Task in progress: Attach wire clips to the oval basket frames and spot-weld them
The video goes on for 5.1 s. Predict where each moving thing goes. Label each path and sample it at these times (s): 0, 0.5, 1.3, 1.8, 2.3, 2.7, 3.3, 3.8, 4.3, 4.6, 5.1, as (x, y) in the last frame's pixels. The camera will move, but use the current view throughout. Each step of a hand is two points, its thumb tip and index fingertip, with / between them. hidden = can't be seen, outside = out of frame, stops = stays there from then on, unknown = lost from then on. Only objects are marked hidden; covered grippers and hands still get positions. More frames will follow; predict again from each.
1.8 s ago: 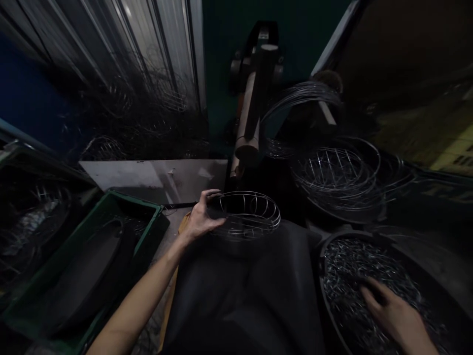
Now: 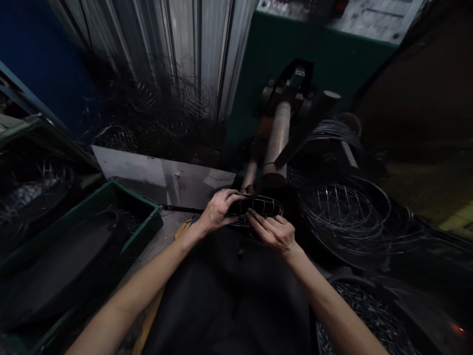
oval wire basket frame: (253, 211) (240, 209) (243, 228) (248, 243) (249, 235) (248, 234) (250, 232) (246, 230) (251, 230) stops
left hand: (237, 217)/(245, 199) (221, 217)/(221, 187) (213, 230)/(218, 200) (220, 240)/(225, 213) (227, 235)/(240, 215) (231, 237)/(245, 219) (228, 233)/(239, 212) (228, 235)/(244, 219) (229, 235)/(242, 218) stops

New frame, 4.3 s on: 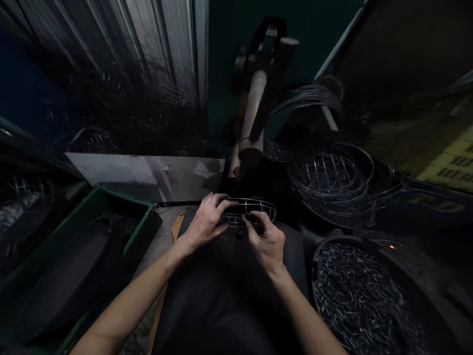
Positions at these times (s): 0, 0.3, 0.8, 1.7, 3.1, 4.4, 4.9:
oval wire basket frame: (246, 212) (245, 211) (246, 210) (245, 204) (244, 199) (242, 194) (246, 206)
left hand: (226, 221)/(236, 202) (222, 220)/(233, 203) (224, 219)/(234, 202) (225, 214)/(232, 196) (223, 207)/(231, 190) (224, 202)/(230, 185) (223, 211)/(228, 194)
right hand: (245, 218)/(247, 212) (243, 220)/(241, 216) (245, 219)/(244, 216) (244, 214)/(246, 209) (245, 205)/(243, 202) (242, 200)/(241, 197) (340, 269)/(338, 270)

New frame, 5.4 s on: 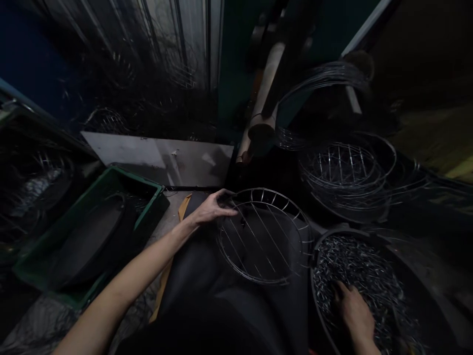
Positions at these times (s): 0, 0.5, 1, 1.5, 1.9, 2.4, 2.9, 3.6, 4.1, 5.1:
oval wire basket frame: (265, 235) (244, 202) (244, 201) (248, 206) (250, 201) (251, 198) (249, 195) (251, 187) (252, 183) (241, 215)
left hand: (239, 214)/(236, 197) (224, 208)/(231, 190) (223, 209)/(231, 194) (232, 210)/(240, 192) (234, 208)/(239, 188) (235, 203)/(240, 184) (234, 202)/(240, 183) (235, 194)/(241, 176) (235, 188)/(242, 170) (221, 216)/(228, 201)
right hand: (336, 285)/(333, 285) (342, 277)/(350, 272) (280, 267)/(276, 260) (250, 216)/(246, 203) (252, 212)/(244, 195) (254, 203)/(243, 196) (251, 200)/(243, 197) (253, 196)/(245, 192) (254, 192)/(246, 188) unknown

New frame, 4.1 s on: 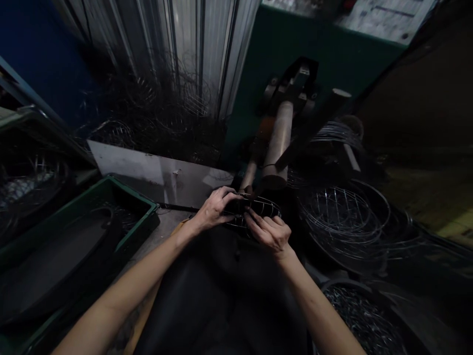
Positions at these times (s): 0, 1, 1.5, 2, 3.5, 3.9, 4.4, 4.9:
oval wire basket frame: (251, 213) (236, 246) (233, 244) (243, 253) (246, 238) (246, 236) (249, 234) (249, 232)
left hand: (233, 216)/(242, 198) (214, 245)/(224, 229) (211, 241)/(216, 223) (222, 249)/(229, 229) (229, 241)/(238, 225) (227, 241)/(239, 223) unknown

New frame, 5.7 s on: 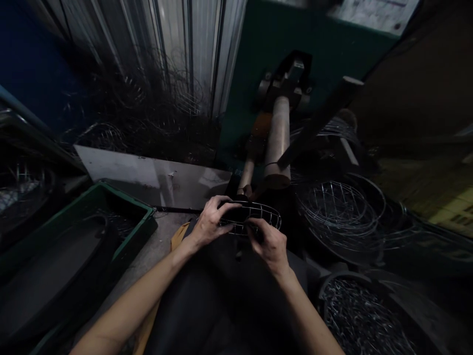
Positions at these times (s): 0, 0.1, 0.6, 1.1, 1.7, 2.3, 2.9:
oval wire basket frame: (249, 219) (248, 218) (248, 219) (249, 220) (251, 215) (254, 210) (249, 207)
left hand: (232, 222)/(239, 206) (232, 221)/(240, 205) (230, 223)/(239, 206) (232, 224)/(240, 207) (235, 216)/(243, 200) stops
right hand: (250, 228)/(246, 223) (250, 226)/(246, 221) (251, 226)/(246, 223) (252, 229)/(246, 225) (253, 221)/(249, 216) (255, 219)/(249, 216) (251, 218)/(244, 214)

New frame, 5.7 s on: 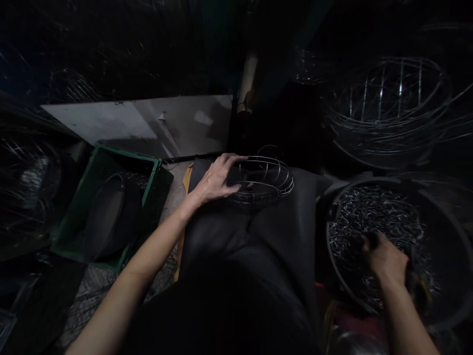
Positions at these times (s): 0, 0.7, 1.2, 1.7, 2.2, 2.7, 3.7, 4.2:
oval wire basket frame: (259, 179) (261, 181) (263, 180) (258, 170) (261, 154) (258, 149) (248, 137) (229, 172)
small wire clip: hidden hidden (266, 193) (250, 173) (253, 159) (253, 151) hidden hidden
left hand: (241, 186)/(246, 159) (245, 186)/(247, 159) (240, 184)/(251, 161) (238, 177)/(248, 154) (237, 167)/(246, 143) (238, 159)/(246, 134) (227, 148)/(228, 116) (207, 185)/(212, 169)

